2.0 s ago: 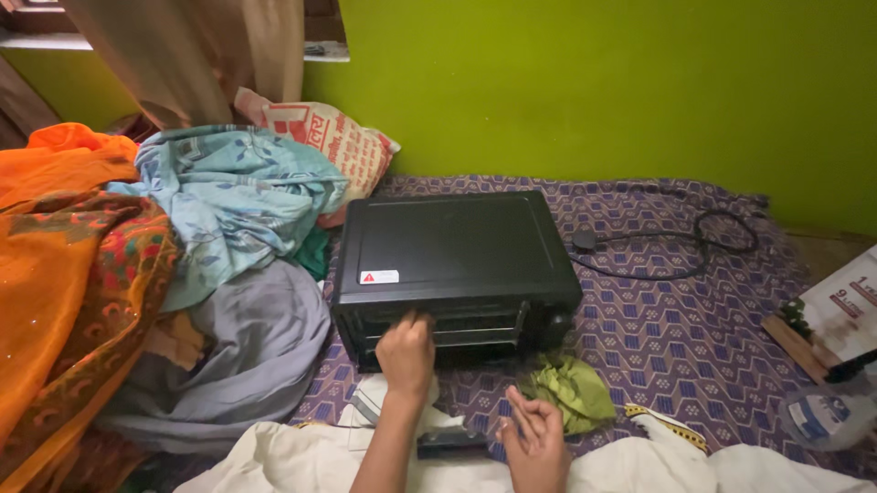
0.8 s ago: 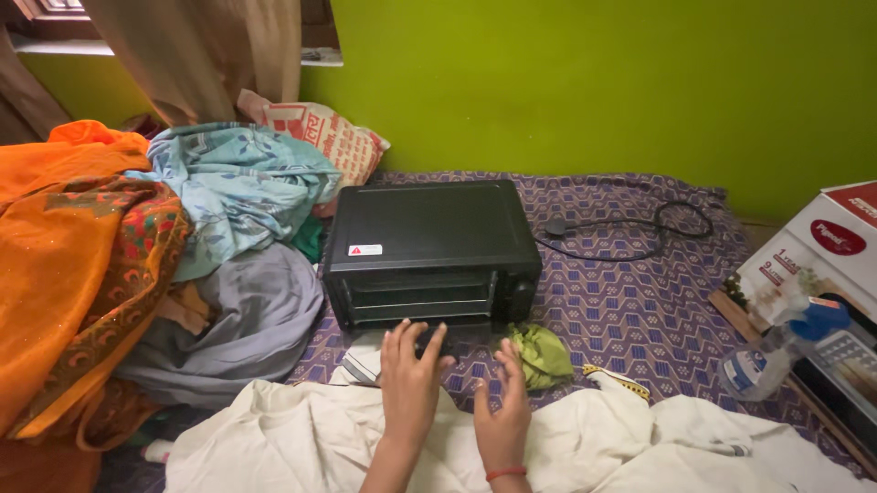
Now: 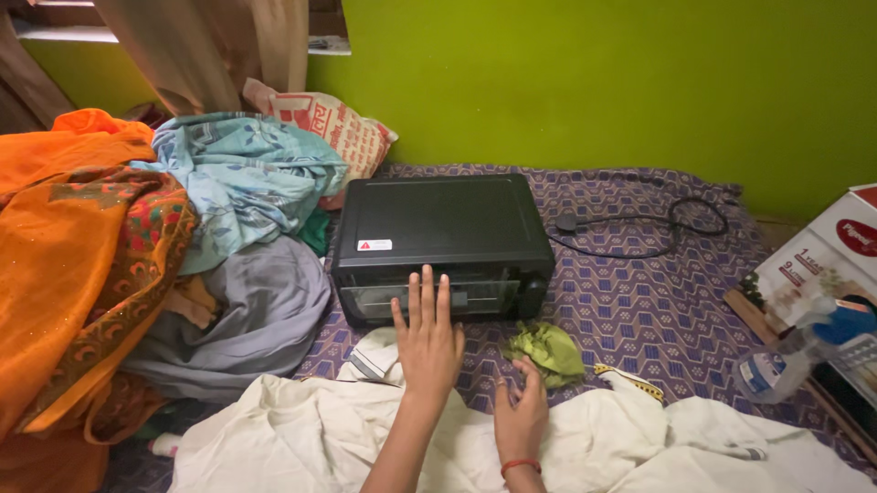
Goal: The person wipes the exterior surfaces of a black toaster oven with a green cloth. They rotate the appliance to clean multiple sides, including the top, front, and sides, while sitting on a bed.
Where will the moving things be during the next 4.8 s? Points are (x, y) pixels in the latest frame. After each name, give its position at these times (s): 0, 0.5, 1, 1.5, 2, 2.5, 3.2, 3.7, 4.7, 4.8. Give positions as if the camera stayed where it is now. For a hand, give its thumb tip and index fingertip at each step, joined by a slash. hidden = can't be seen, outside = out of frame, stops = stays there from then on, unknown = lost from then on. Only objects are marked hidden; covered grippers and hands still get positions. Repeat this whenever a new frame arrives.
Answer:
black toaster oven: (441, 248) (442, 251) (445, 249) (422, 257) (449, 236) (435, 242) (436, 243) (450, 267) (450, 295) (449, 297)
green cloth: (548, 349) (548, 349) (544, 345) (502, 221) (419, 189) (479, 190) (431, 175) (479, 188) (475, 193) (473, 194)
left hand: (456, 327)/(441, 276) (452, 317)/(438, 264) (398, 235)/(362, 210) (333, 222)/(318, 246) (345, 208)/(321, 220) (325, 210)/(337, 228) (336, 216)/(337, 227) (351, 225)/(341, 231) (351, 189)/(347, 205) (345, 188)/(342, 205)
right hand: (501, 381)/(516, 365) (505, 384)/(517, 366) (540, 366)/(571, 327) (486, 231)/(513, 206) (376, 194)/(395, 170) (474, 200)/(472, 180) (423, 171)/(448, 179) (472, 184)/(493, 197) (473, 200)/(490, 212) (472, 202)/(491, 214)

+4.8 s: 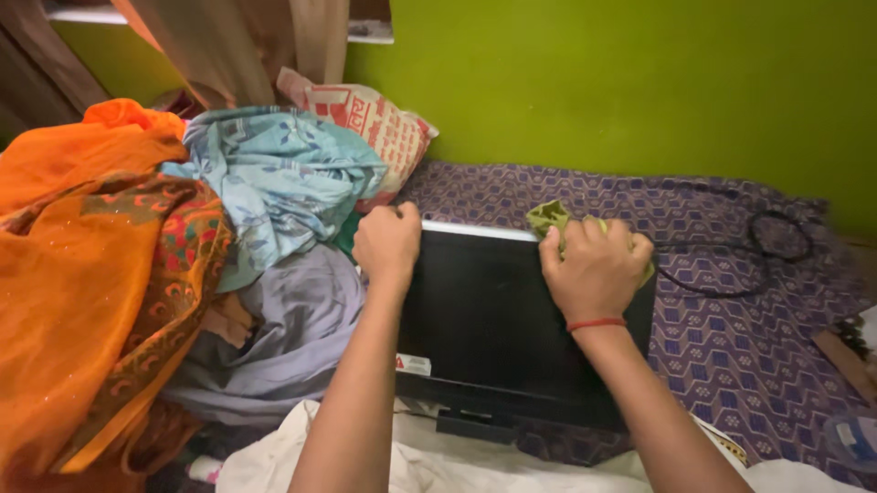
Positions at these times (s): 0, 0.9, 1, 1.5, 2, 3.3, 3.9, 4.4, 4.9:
black toaster oven: (515, 329) (507, 319) (510, 318) (511, 326) (504, 353) (522, 368) (516, 370) (512, 365) (520, 372)
green cloth: (554, 220) (552, 213) (555, 212) (557, 225) (561, 256) (569, 263) (569, 287) (571, 253) (497, 282)
left hand: (403, 203)/(397, 218) (431, 390)/(364, 378) (430, 382)/(423, 382) (417, 394)/(448, 382) (365, 399)/(395, 386) (438, 272)/(416, 240) (448, 255)/(407, 251) (429, 261)/(405, 257) (422, 239)/(409, 254)
right hand: (553, 229)/(572, 243) (552, 217)/(570, 228) (554, 217)/(573, 229) (555, 233)/(576, 245) (566, 257)/(588, 275) (582, 268)/(597, 281) (582, 300)/(597, 314) (574, 263)/(592, 268) (506, 289)/(509, 281)

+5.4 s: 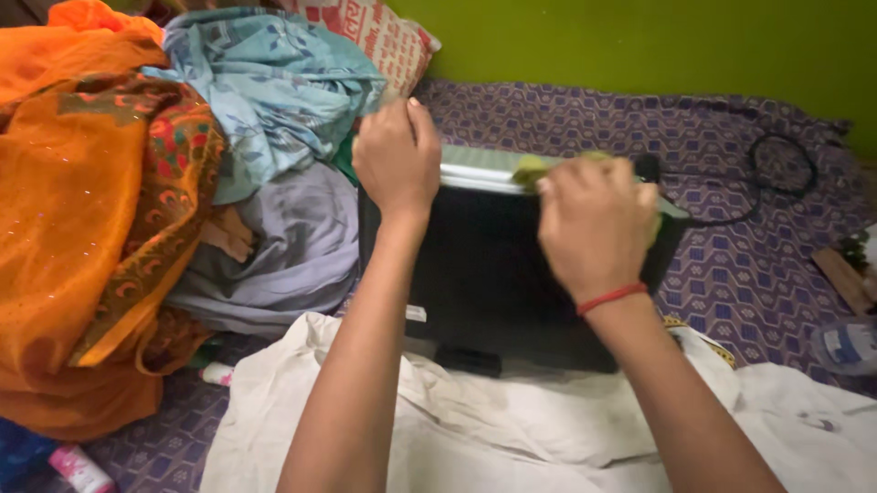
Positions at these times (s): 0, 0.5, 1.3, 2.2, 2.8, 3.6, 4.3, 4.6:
black toaster oven: (510, 257) (516, 255) (515, 216) (511, 188) (517, 189) stops
green cloth: (548, 170) (619, 151) (567, 113) (562, 149) (471, 280) (475, 269) (407, 269) (417, 263)
left hand: (416, 103)/(411, 123) (468, 266)/(431, 221) (466, 298)/(459, 293) (458, 301)/(447, 283) (461, 302)/(447, 287) (463, 307)/(448, 287) (462, 314)/(458, 290) (460, 313)/(459, 296)
right hand: (544, 188)/(548, 181) (566, 164)/(578, 165) (558, 109)/(574, 117) (557, 162)/(573, 149) (474, 290)/(482, 277) (482, 274)/(486, 271) (420, 269)/(427, 252) (439, 263)/(438, 249)

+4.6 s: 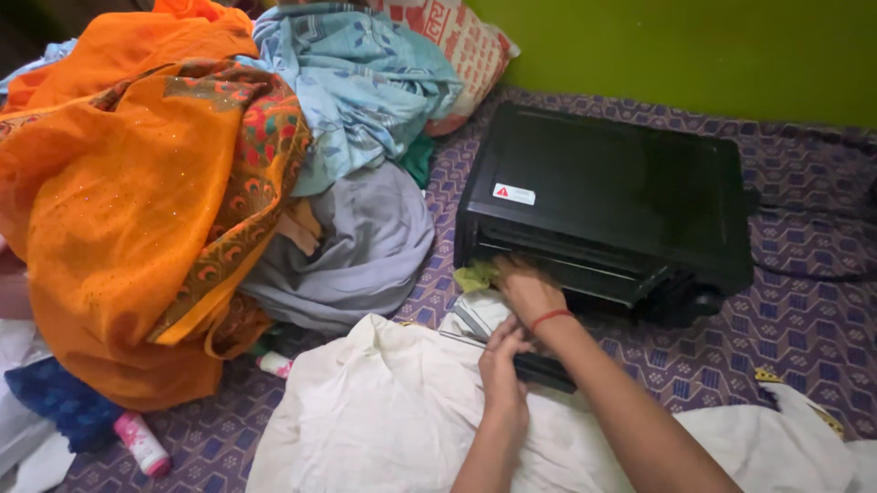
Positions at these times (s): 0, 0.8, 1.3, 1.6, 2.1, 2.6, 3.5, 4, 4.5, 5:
black toaster oven: (603, 212) (607, 207) (608, 208) (606, 210) (602, 219) (601, 222) (607, 216) (607, 213) (640, 205) (641, 194)
green cloth: (477, 277) (616, 327) (529, 295) (535, 290) (557, 299) (509, 274) (669, 341) (809, 411) (762, 424) (804, 414)
left hand: (520, 337)/(518, 318) (526, 348)/(528, 324) (516, 341)/(535, 345) (508, 346)/(520, 348) (516, 352)/(520, 356) (517, 355)/(529, 333) (530, 328)/(538, 327) (547, 248)/(555, 260) (597, 299)/(635, 224) (608, 245)/(683, 176)
right hand: (500, 280)/(500, 266) (562, 286)/(593, 276) (479, 270)/(487, 268) (490, 273)/(489, 276) (508, 281)/(508, 272) (525, 292)/(510, 269) (703, 374)/(688, 347) (827, 416)/(831, 393) (797, 430)/(786, 399) (830, 426)/(822, 392)

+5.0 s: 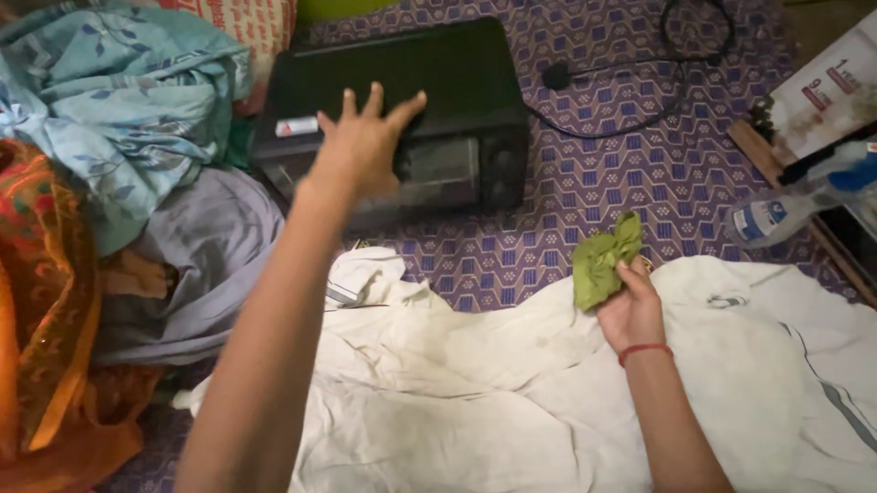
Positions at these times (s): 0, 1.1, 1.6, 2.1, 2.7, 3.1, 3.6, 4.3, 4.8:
black toaster oven: (395, 126) (370, 87) (376, 74) (384, 70) (381, 77) (375, 79) stops
green cloth: (604, 260) (481, 91) (460, 108) (253, 124) (244, 116) (487, 33) outside (421, 65) (448, 182)
left hand: (390, 188)/(423, 92) (398, 88)/(374, 9) (404, 63)/outside (412, 54)/outside (414, 57)/outside (408, 63)/outside (405, 60)/outside stops
right hand: (619, 265)/(617, 234) (489, 136)/(490, 99) (457, 136)/(470, 105) (300, 178)/(304, 155) (267, 153)/(268, 133) (500, 80)/(507, 51) (456, 15)/(484, 2) (454, 67)/(421, 44) (465, 198)/(454, 172)

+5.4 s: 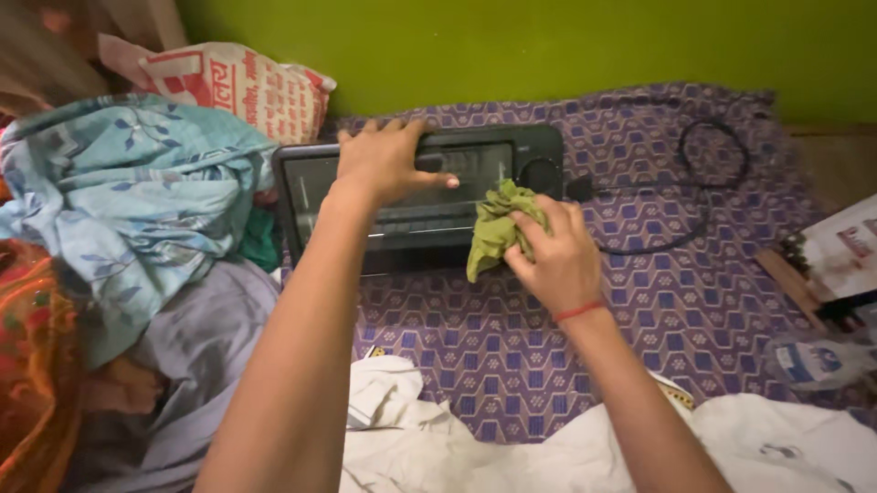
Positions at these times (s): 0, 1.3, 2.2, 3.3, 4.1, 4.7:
green cloth: (499, 225) (530, 152) (575, 156) (515, 193) (534, 209) (549, 215)
left hand: (455, 188)/(425, 122) (449, 191)/(425, 129) (450, 194)/(425, 133) (451, 193)/(426, 134) stops
right hand: (514, 241)/(515, 213) (541, 164)/(560, 170) (566, 178)/(572, 161) (533, 221)/(526, 183) (528, 216)/(560, 183) (559, 237)/(543, 182)

